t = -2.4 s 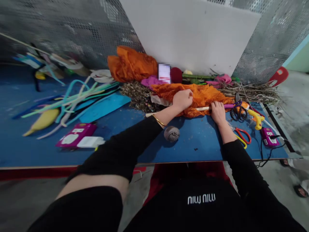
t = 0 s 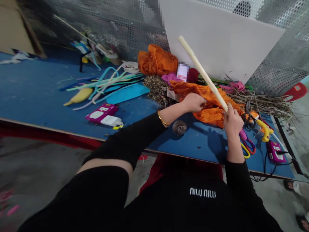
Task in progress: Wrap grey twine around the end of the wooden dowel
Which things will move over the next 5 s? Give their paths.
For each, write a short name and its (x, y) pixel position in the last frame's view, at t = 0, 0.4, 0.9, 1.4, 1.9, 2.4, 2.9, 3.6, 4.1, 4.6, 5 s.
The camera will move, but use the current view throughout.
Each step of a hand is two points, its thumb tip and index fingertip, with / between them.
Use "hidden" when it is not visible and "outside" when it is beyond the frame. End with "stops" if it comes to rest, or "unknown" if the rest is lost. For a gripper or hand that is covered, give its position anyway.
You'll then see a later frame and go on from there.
wooden dowel with purple-wrapped end: (216, 93) (212, 99) (131, 60) (136, 58) (189, 100) (181, 106) (173, 111) (170, 117) stops
ball of grey twine: (180, 128) (180, 128) (180, 128) (180, 128) (233, 111) (228, 115) (213, 121) (219, 116) (209, 114) (211, 119) (211, 117)
orange patterned cloth: (209, 103) (202, 98) stops
left hand: (200, 109)/(204, 108) (206, 104)/(208, 101) (101, 33)/(121, 39) (123, 11)/(148, 37) (208, 99)/(202, 100) (198, 107)/(191, 109) (207, 111)/(206, 111) (215, 119)/(216, 112) (212, 120)/(212, 110) (215, 129)/(216, 115) (215, 126)/(215, 113)
right hand: (225, 112)/(228, 103) (220, 113)/(222, 105) (208, 127)/(210, 118) (181, 133)/(182, 118) (230, 109)/(232, 103) (233, 114)/(230, 108) (214, 123)/(213, 111) (211, 124)/(224, 103) (225, 113)/(226, 112) (215, 117)/(216, 119) (226, 111)/(226, 115)

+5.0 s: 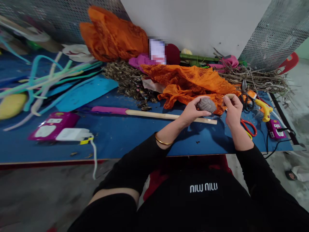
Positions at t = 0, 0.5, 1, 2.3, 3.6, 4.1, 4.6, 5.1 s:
ball of grey twine: (206, 106) (205, 106) (204, 103) (205, 105) (205, 102) (210, 100) stops
left hand: (212, 115)/(209, 99) (211, 115)/(209, 100) (208, 108)/(205, 97) (208, 113)/(209, 96) (213, 111)/(205, 96) (209, 106)/(206, 93) (210, 109)/(206, 93) (205, 99)/(204, 95)
right hand: (223, 95)/(223, 100) (210, 104)/(213, 108) (237, 94)/(238, 94) (212, 104)/(215, 105) (209, 108)/(213, 95) (210, 108)/(217, 94) (209, 109)/(214, 91) (208, 110)/(215, 93)

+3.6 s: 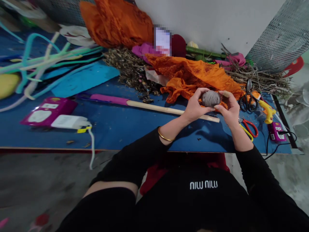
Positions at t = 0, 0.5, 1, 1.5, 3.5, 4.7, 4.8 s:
ball of grey twine: (211, 99) (216, 98) (215, 97) (217, 98) (206, 102) (204, 90) (205, 91)
left hand: (217, 109)/(210, 93) (214, 103)/(212, 91) (215, 107)/(211, 91) (210, 97)/(209, 92) (206, 96)/(209, 98) (201, 94)/(201, 80) (200, 94)/(201, 82)
right hand: (213, 106)/(218, 93) (214, 106)/(222, 92) (214, 106)/(219, 88) (212, 108)/(221, 91) (241, 94)/(244, 92) (289, 95)/(295, 96) (283, 92)/(289, 92)

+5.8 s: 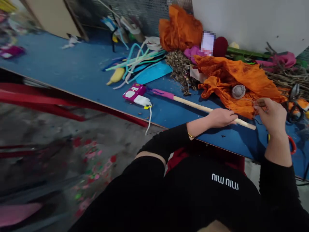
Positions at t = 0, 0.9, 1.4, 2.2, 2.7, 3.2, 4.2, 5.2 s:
wooden dowel with purple-wrapped end: (199, 107) (190, 108) (189, 108) (190, 108) (188, 109) stops
yellow hot glue gun: (304, 105) (304, 105) outside outside (270, 148) (255, 142) (254, 141) (262, 145)
left hand: (234, 123)/(233, 119) (230, 126)/(231, 122) (229, 126)/(229, 122) (230, 125)/(230, 121) (226, 124)/(226, 122) stops
right hand: (255, 106)/(255, 103) (271, 140)/(275, 134) (300, 129)/outside outside/(296, 153) (258, 151)/(257, 151) (247, 147)/(250, 143) (246, 145)/(249, 142) (253, 149)/(256, 147)

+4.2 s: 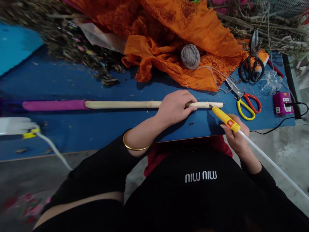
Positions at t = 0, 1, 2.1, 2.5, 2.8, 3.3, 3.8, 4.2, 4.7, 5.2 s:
yellow hot glue gun: (226, 120) (235, 120) (240, 121) (247, 120) (246, 120) (245, 119) (245, 119) (244, 119) stops
right hand: (220, 123)/(223, 117) (228, 123)/(231, 118) (234, 124)/(235, 119) (239, 124)/(239, 121) (239, 123)/(238, 122) (238, 122)/(240, 120) (239, 122)/(239, 120) (238, 124)/(238, 121) stops

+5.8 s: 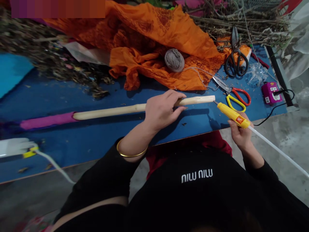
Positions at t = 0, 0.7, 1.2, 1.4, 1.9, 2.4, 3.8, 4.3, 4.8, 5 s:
yellow hot glue gun: (234, 115) (236, 117) (235, 116) (234, 116) (235, 117) (235, 116) (255, 106) (265, 72) (258, 68) (257, 68)
right hand: (228, 121)/(228, 115) (229, 121)/(230, 115) (228, 120)/(230, 114) (228, 121)/(229, 115) (228, 122)/(229, 116) (228, 121)/(228, 117) (248, 110)/(245, 110) (260, 77)/(266, 74) (262, 71)/(261, 72) (263, 72)/(263, 72)

